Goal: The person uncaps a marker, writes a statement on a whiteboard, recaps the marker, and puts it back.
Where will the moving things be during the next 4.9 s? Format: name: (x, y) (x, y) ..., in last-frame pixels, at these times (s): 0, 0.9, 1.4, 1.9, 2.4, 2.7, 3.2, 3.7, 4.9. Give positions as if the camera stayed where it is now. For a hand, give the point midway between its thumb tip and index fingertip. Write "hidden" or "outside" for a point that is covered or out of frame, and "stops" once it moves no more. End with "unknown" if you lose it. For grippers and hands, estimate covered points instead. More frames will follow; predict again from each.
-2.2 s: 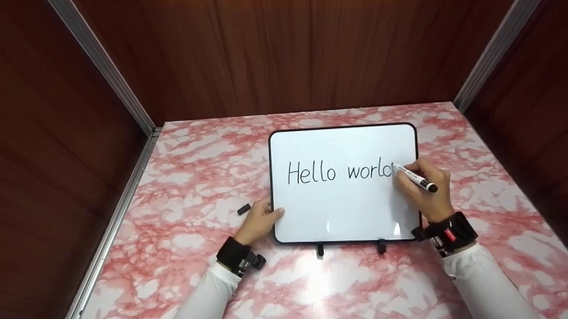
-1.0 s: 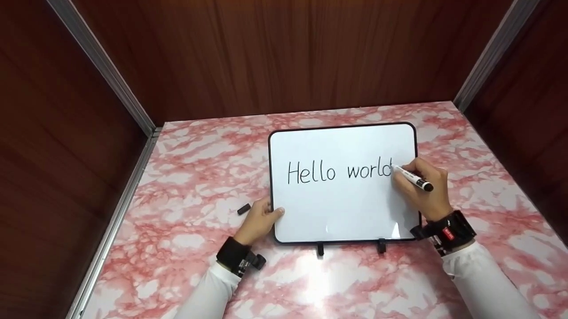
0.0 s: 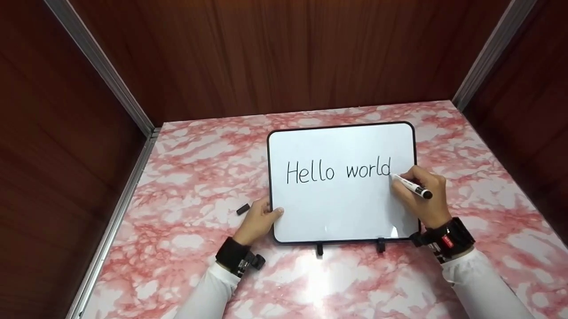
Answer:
white marker with black end: (413, 186) (412, 186) (423, 176) (422, 171) (422, 174) (421, 176) (420, 181) (419, 183) (420, 187)
right hand: (403, 179) (403, 179) (413, 168) (414, 162) (414, 167) (413, 169) (411, 174) (411, 176) (412, 180)

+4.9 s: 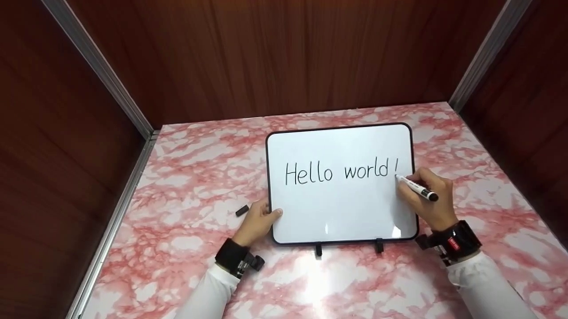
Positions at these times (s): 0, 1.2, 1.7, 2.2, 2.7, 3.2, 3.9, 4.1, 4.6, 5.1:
white marker with black end: (417, 188) (417, 188) (417, 189) (412, 191) (404, 201) (397, 207) (390, 212) (387, 214) (378, 223) (372, 225)
black marker cap: (241, 211) (241, 211) (241, 211) (241, 211) (241, 211) (243, 210) (245, 208) (245, 208) (243, 207) (256, 198)
left hand: (287, 204) (287, 204) (287, 205) (287, 205) (286, 205) (269, 192) (250, 199) (247, 206) (249, 208) (268, 196)
right hand: (410, 180) (409, 181) (409, 181) (405, 184) (395, 194) (386, 202) (378, 208) (376, 211) (366, 221) (362, 223)

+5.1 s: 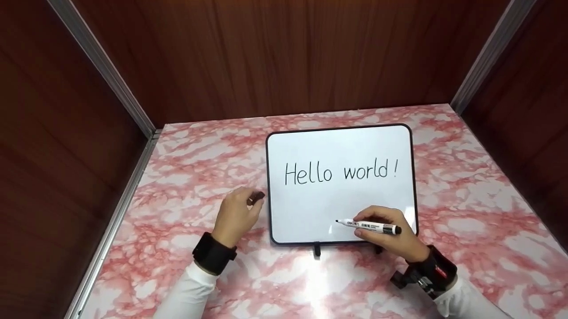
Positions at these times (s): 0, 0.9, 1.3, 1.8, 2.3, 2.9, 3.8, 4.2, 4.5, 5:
white marker with black end: (370, 226) (366, 226) (361, 229) (359, 229) (354, 231) (354, 234) (356, 241) (357, 241) (357, 241) (362, 235)
black marker cap: (256, 198) (315, 223) (323, 229) (325, 231) (322, 232) (325, 234) (328, 240) (330, 241) (330, 241) (332, 232)
left hand: (267, 196) (324, 222) (332, 227) (334, 230) (330, 232) (331, 233) (333, 238) (334, 238) (335, 237) (333, 227)
right hand: (360, 224) (361, 225) (359, 228) (357, 227) (354, 231) (350, 234) (347, 241) (348, 243) (347, 242) (357, 234)

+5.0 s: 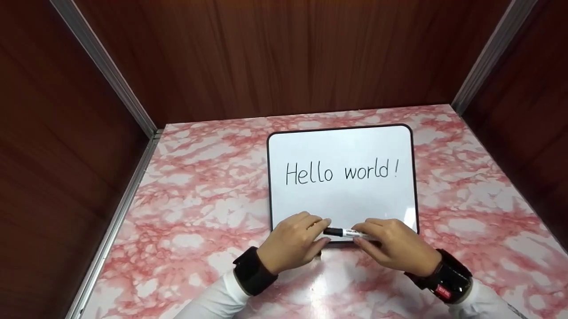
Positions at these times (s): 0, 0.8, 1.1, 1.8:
white marker with black end: (362, 235) (446, 180) (456, 191) (465, 217)
black marker cap: (333, 231) (428, 160) (444, 173) (454, 198)
left hand: (334, 227) (270, 191) (259, 194) (251, 200)
right hand: (357, 234) (445, 175) (457, 187) (466, 216)

